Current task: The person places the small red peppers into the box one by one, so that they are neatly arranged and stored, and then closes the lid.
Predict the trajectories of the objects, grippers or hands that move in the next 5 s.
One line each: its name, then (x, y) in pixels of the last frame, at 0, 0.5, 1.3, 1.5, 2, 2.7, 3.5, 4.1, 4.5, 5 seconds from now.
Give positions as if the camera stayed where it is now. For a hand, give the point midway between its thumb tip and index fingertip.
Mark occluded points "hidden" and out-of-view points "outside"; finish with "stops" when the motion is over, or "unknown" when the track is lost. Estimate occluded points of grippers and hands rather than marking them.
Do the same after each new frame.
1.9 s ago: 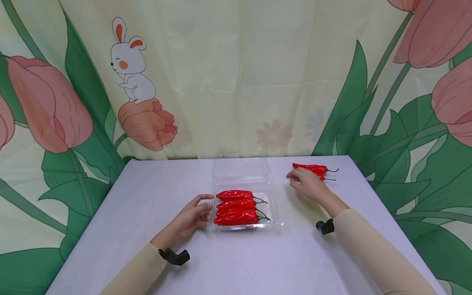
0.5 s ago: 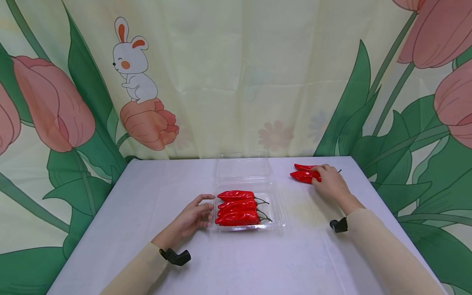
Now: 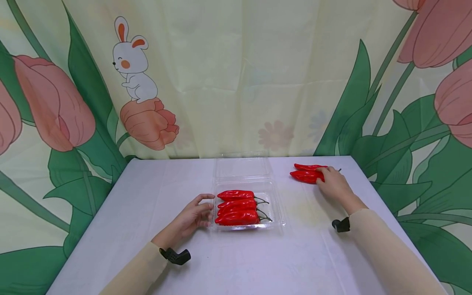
small red pepper: (307, 177) (305, 178) (306, 178) (306, 178) (302, 177) (293, 175) (283, 176) (273, 178) (266, 180) (255, 182)
right hand: (321, 177) (321, 180) (321, 182) (320, 182) (317, 181) (309, 178) (298, 177) (289, 179) (282, 180) (271, 182)

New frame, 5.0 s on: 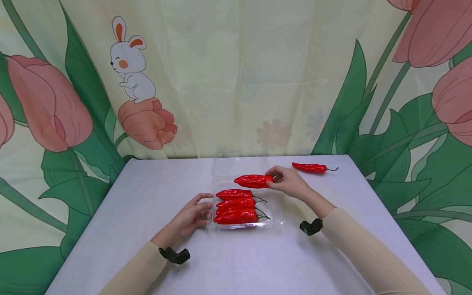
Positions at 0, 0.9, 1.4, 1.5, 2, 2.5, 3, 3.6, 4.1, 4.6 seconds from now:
small red pepper: (254, 181) (245, 190) (240, 192) (238, 192) (234, 196) stops
right hand: (269, 181) (259, 189) (252, 191) (251, 191) (247, 191) (248, 190) (251, 188) (257, 184) (266, 181) (276, 178)

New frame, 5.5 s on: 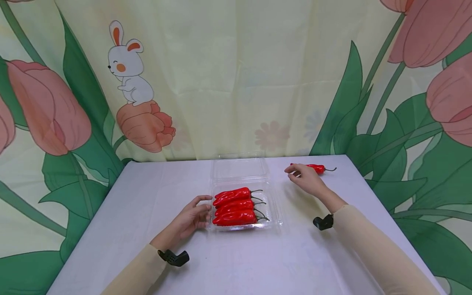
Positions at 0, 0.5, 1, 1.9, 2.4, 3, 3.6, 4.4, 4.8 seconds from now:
small red pepper: (313, 168) (313, 168) (313, 168) (305, 169) (303, 170) (303, 171) (300, 172) (294, 170) (289, 168)
right hand: (290, 175) (298, 173) (303, 170) (316, 166) (319, 168) (318, 173) (316, 174) (310, 170) (305, 168)

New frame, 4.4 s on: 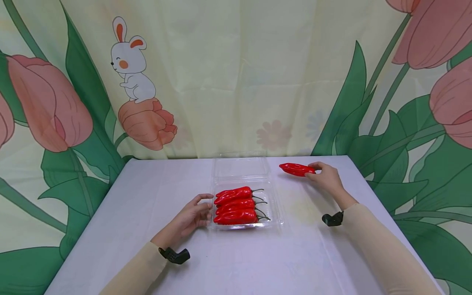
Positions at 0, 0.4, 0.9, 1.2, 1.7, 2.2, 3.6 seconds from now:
small red pepper: (297, 170) (292, 168) (284, 169) (280, 169) (270, 171) (261, 174) (240, 185)
right hand: (312, 171) (307, 169) (299, 168) (294, 168) (285, 170) (275, 172) (252, 181)

